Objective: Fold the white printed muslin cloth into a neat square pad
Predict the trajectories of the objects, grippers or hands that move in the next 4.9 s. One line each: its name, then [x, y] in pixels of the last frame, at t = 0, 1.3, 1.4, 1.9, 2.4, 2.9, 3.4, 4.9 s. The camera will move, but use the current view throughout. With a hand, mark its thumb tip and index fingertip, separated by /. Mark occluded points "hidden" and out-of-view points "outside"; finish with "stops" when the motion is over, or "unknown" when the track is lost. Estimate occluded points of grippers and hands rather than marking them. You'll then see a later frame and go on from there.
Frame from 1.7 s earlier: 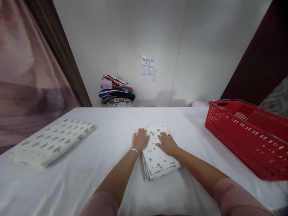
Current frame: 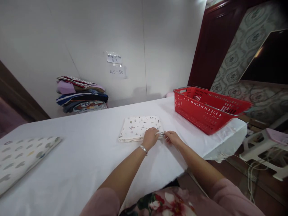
left hand: [159, 134]/[160, 133] [160, 131]/[160, 133] [160, 131]/[160, 133] [160, 133]/[159, 135] [159, 136]/[159, 137] [161, 140]/[162, 139] [118, 137]/[119, 136] [121, 136]/[120, 136]
right hand: [164, 132]/[165, 136] [165, 132]/[166, 137] [164, 133]/[166, 138] [163, 134]/[165, 137] [163, 135]/[165, 137] [161, 135]/[164, 139] [161, 135]/[165, 140] [160, 137]/[162, 141]

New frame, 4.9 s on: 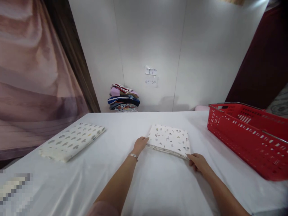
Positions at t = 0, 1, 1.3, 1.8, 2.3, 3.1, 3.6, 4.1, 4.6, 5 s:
white muslin cloth with small colorful prints: [169, 140] [166, 150] [167, 150] [167, 150] [165, 151] [158, 136] stops
left hand: [147, 139]/[146, 139] [158, 152]/[155, 144] [157, 153]/[154, 145] [157, 142]/[153, 135] [152, 135]/[146, 135] [149, 131]/[147, 128] [175, 143]/[175, 143] [177, 144]/[176, 144] [175, 143]/[175, 144] [175, 145]/[175, 146]
right hand: [187, 154]/[189, 159] [178, 150]/[179, 139] [177, 154]/[179, 145] [173, 143]/[176, 136] [178, 137]/[179, 131] [175, 133]/[175, 135] [179, 143]/[181, 147] [180, 144]/[180, 146] [180, 142]/[182, 147] [179, 147]/[180, 149]

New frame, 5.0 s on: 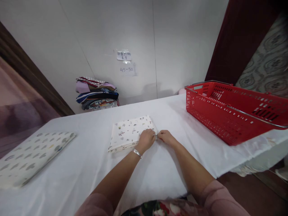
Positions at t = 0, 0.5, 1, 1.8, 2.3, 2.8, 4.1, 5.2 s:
white muslin cloth with small colorful prints: [131, 133] [131, 133] [131, 133] [131, 133] [131, 133] [134, 134] [133, 135] [132, 140]
left hand: [154, 136]/[154, 137] [155, 138]/[155, 137] [153, 136]/[154, 136] [154, 137]/[155, 138] [155, 139]/[157, 138] [135, 146]/[139, 143] [114, 156]/[114, 150] [111, 161]/[109, 151]
right hand: [159, 137]/[159, 138] [158, 136]/[159, 137] [159, 137]/[161, 139] [158, 137]/[159, 138] [155, 133]/[158, 134] [157, 135]/[159, 135] [158, 133]/[158, 133] [158, 139]/[158, 132]

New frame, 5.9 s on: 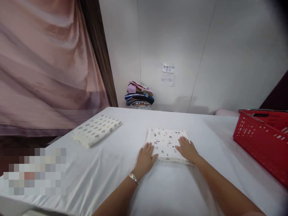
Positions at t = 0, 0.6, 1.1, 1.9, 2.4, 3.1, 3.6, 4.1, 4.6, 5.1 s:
white muslin cloth with small colorful prints: [168, 145] [168, 145] [168, 145] [168, 145] [168, 144] [169, 142] [174, 155] [171, 168] stops
left hand: [156, 155]/[155, 148] [160, 144]/[158, 136] [152, 144]/[152, 139] [143, 155]/[157, 149] [146, 154]/[158, 149] [148, 147]/[159, 138] [144, 130]/[157, 120] unknown
right hand: [177, 147]/[179, 140] [175, 138]/[177, 133] [180, 146]/[178, 138] [192, 162]/[181, 154] [190, 160]/[178, 152] [193, 154]/[181, 144] [208, 142]/[191, 127] [187, 145]/[180, 139] [182, 149]/[180, 147] [183, 148]/[180, 148]

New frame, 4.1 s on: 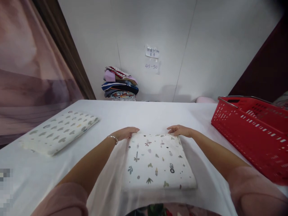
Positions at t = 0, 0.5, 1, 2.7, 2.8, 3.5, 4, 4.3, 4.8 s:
white muslin cloth with small colorful prints: [158, 162] [158, 163] [158, 164] [154, 145] [155, 145] [151, 138] [152, 139] stops
right hand: [173, 136]/[166, 130] [169, 141]/[166, 139] [170, 140]/[166, 140] [169, 138]/[168, 137] [169, 138]/[169, 137] [167, 144]/[167, 144] [166, 151]/[166, 147] [170, 154]/[169, 150] [173, 156]/[172, 158]

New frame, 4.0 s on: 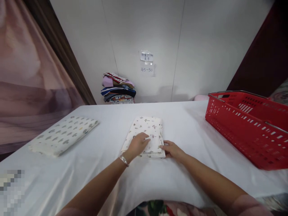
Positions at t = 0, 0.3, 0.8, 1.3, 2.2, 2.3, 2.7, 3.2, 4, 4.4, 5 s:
left hand: [149, 139]/[149, 137] [159, 154]/[159, 151] [159, 151]/[159, 153] [160, 155]/[160, 150] [161, 154]/[159, 151] [160, 154]/[159, 150] [160, 152]/[159, 153] [161, 154]/[159, 154] [162, 156]/[161, 156] [160, 158]/[163, 157] [131, 155]/[134, 149]
right hand: [160, 145]/[160, 143] [163, 148]/[164, 145] [166, 150]/[165, 151] [165, 155]/[161, 153] [165, 155]/[163, 154] [165, 155]/[163, 154] [165, 155]/[164, 154] [167, 153]/[166, 153] [166, 154]/[165, 153] [165, 152]/[162, 152] [164, 158]/[161, 155]

